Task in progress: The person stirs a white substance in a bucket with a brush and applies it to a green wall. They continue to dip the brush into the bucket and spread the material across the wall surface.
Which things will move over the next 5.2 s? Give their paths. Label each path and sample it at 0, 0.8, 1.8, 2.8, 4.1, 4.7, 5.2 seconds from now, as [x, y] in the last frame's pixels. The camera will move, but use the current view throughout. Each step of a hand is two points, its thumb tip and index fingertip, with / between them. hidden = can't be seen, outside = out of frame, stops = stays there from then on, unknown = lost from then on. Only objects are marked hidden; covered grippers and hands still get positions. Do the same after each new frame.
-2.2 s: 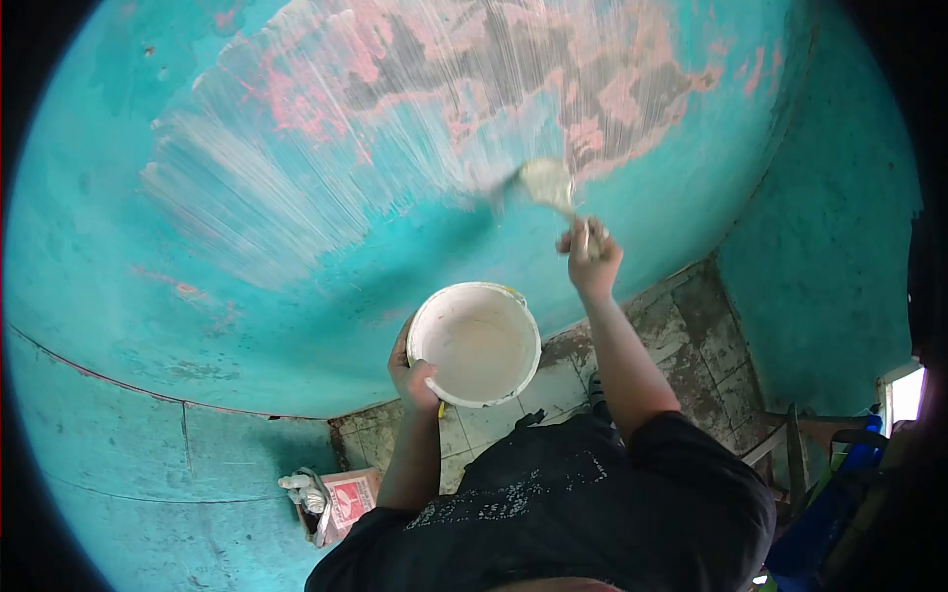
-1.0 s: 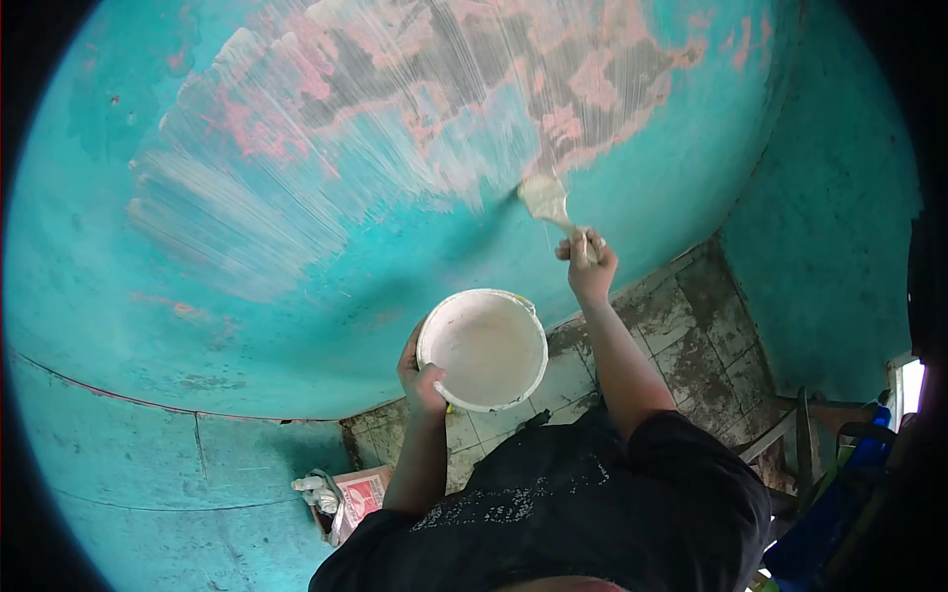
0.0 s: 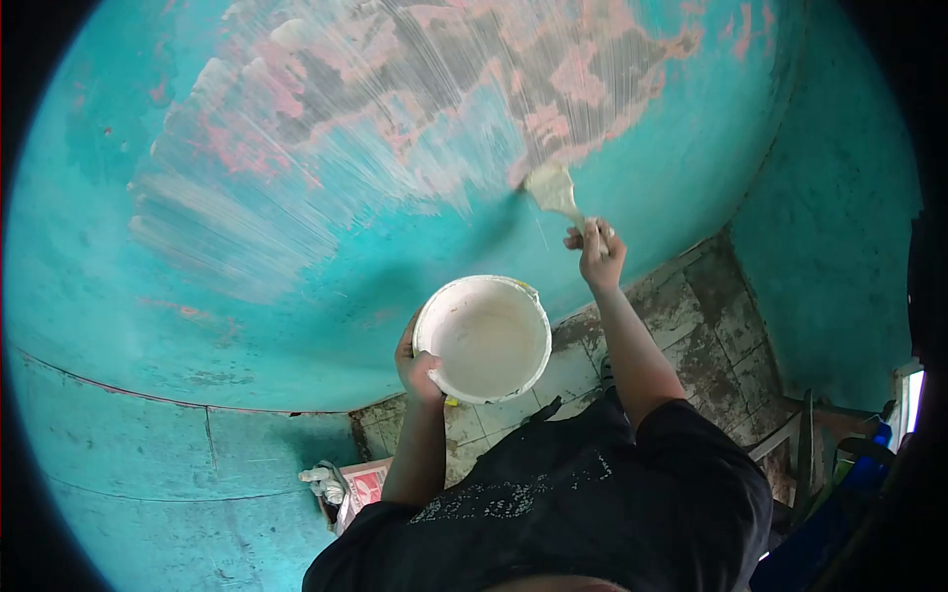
small white bucket: [483, 339] [493, 325] [509, 319] [489, 350] [503, 331] [500, 300] [544, 280]
wide paint-coated brush: [561, 200] [538, 15] [535, 318] [486, 343] [506, 329] [571, 277] [606, 235]
left hand: [434, 359]/[435, 304] [442, 347]/[439, 288] [452, 336]/[455, 261] [434, 354]/[447, 280] [454, 332]/[475, 261] [445, 314]/[449, 251] [486, 297]/[484, 233]
right hand: [588, 220]/[579, 222] [593, 37]/[571, 37] [565, 323]/[560, 304] [517, 354]/[492, 344] [529, 336]/[514, 324] [606, 260]/[597, 253] [646, 226]/[637, 235]

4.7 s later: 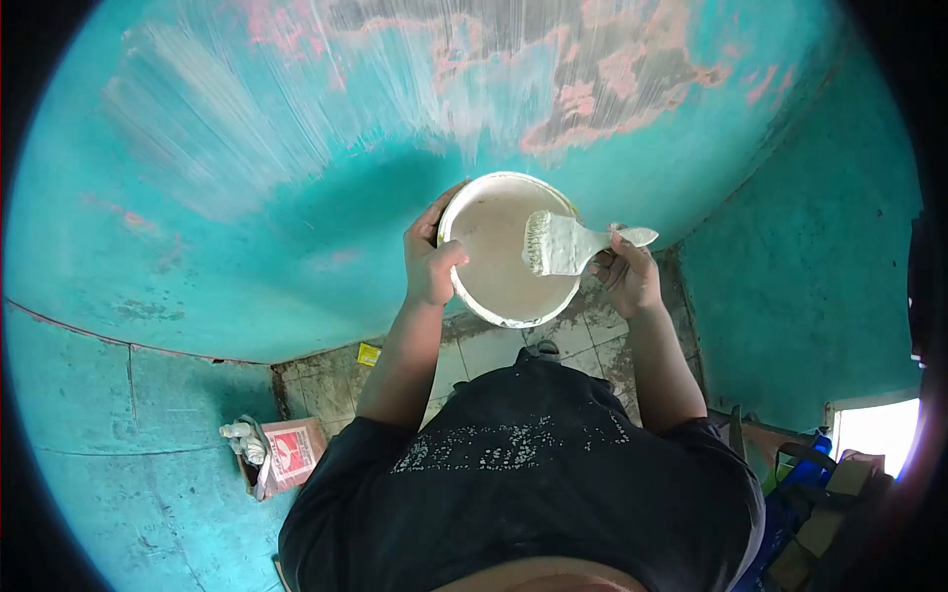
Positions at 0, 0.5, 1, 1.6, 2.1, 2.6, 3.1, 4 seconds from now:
small white bucket: [511, 250] [562, 238] [605, 228] [640, 213] [580, 266] [617, 263] [636, 234] [596, 250]
wide paint-coated brush: [578, 243] [622, 211] [651, 197] [680, 199] [685, 218] [738, 136] [740, 85] [726, 90]
left hand: [459, 252]/[471, 188] [509, 241]/[507, 179] [559, 192]/[553, 167] [626, 168]/[610, 169] [587, 215]/[580, 232] [607, 227]/[601, 238] [613, 209]/[611, 221] [570, 216]/[572, 229]
right hand: [617, 234]/[607, 226] [660, 212]/[649, 217] [686, 200]/[676, 204] [704, 201]/[699, 209] [723, 240]/[709, 232] [768, 167]/[754, 155] [758, 114]/[754, 109] [747, 115]/[733, 107]

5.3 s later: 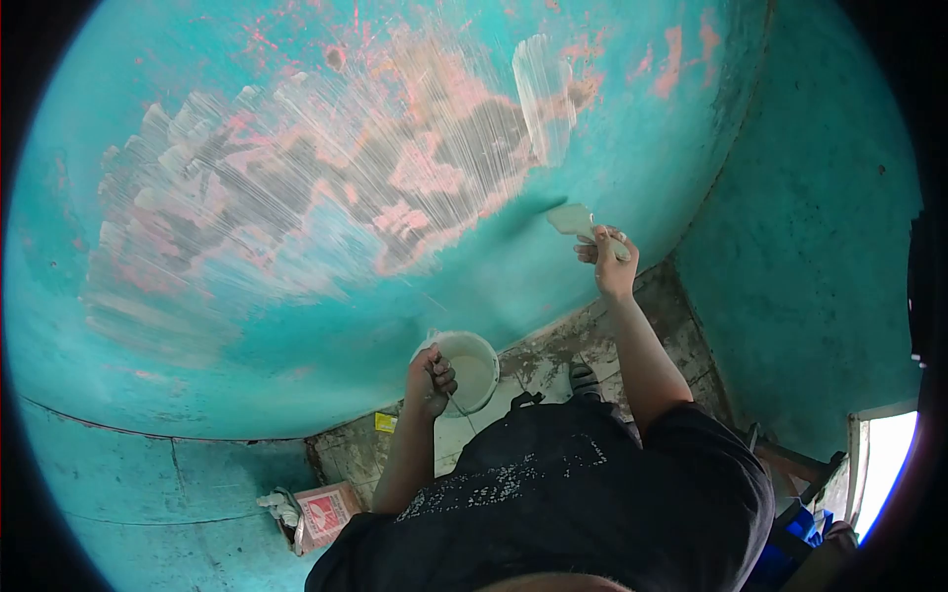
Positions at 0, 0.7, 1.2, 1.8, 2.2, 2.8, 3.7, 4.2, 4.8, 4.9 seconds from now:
small white bucket: [461, 373] [457, 383] [452, 389] [444, 401] [451, 391] [458, 394] [476, 378] [470, 374] [466, 380] [461, 385]
wide paint-coated brush: [582, 226] [563, 104] [568, 153] [560, 180] [573, 177] [562, 175] [602, 23] [603, 225] [575, 6] [561, 56]
left hand: [432, 343]/[433, 356] [421, 357]/[424, 372] [420, 364]/[422, 378] [412, 376]/[415, 389] [413, 371]/[415, 385] [419, 370]/[420, 385] [435, 355]/[437, 371] [432, 348]/[432, 367] [428, 357]/[429, 373] [424, 362]/[426, 378]
right hand: [600, 225]/[592, 228] [601, 129]/[586, 126] [596, 147]/[586, 156] [589, 202]/[579, 195] [595, 170]/[585, 175] [586, 204]/[574, 197] [642, 37]/[626, 34] [618, 219]/[612, 224] [617, 7]/[597, 8] [604, 78]/[586, 77]

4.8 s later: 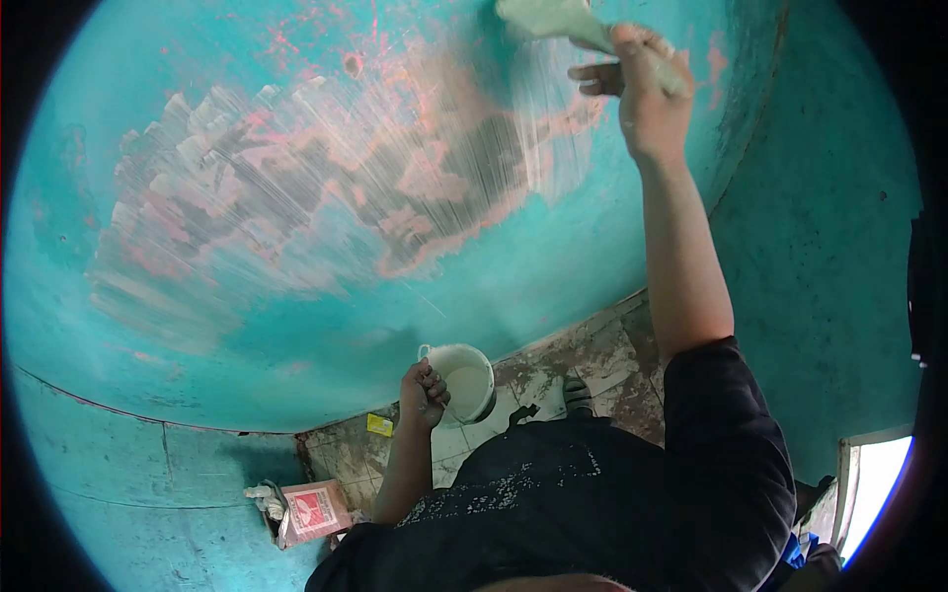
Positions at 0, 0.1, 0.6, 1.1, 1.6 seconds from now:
small white bucket: [459, 383] [454, 388] [450, 401] [461, 380] [475, 364]
wide paint-coated brush: [581, 30] [566, 76] [601, 196] [604, 68] [615, 195]
left hand: [423, 359]/[423, 375] [419, 364]/[420, 380] [419, 372]/[419, 387] [422, 358]/[423, 373] [441, 346]/[442, 359]
right hand: [620, 32]/[602, 31] [605, 99]/[589, 97] [622, 197]/[613, 200] [643, 87]/[627, 86] [637, 196]/[628, 202]

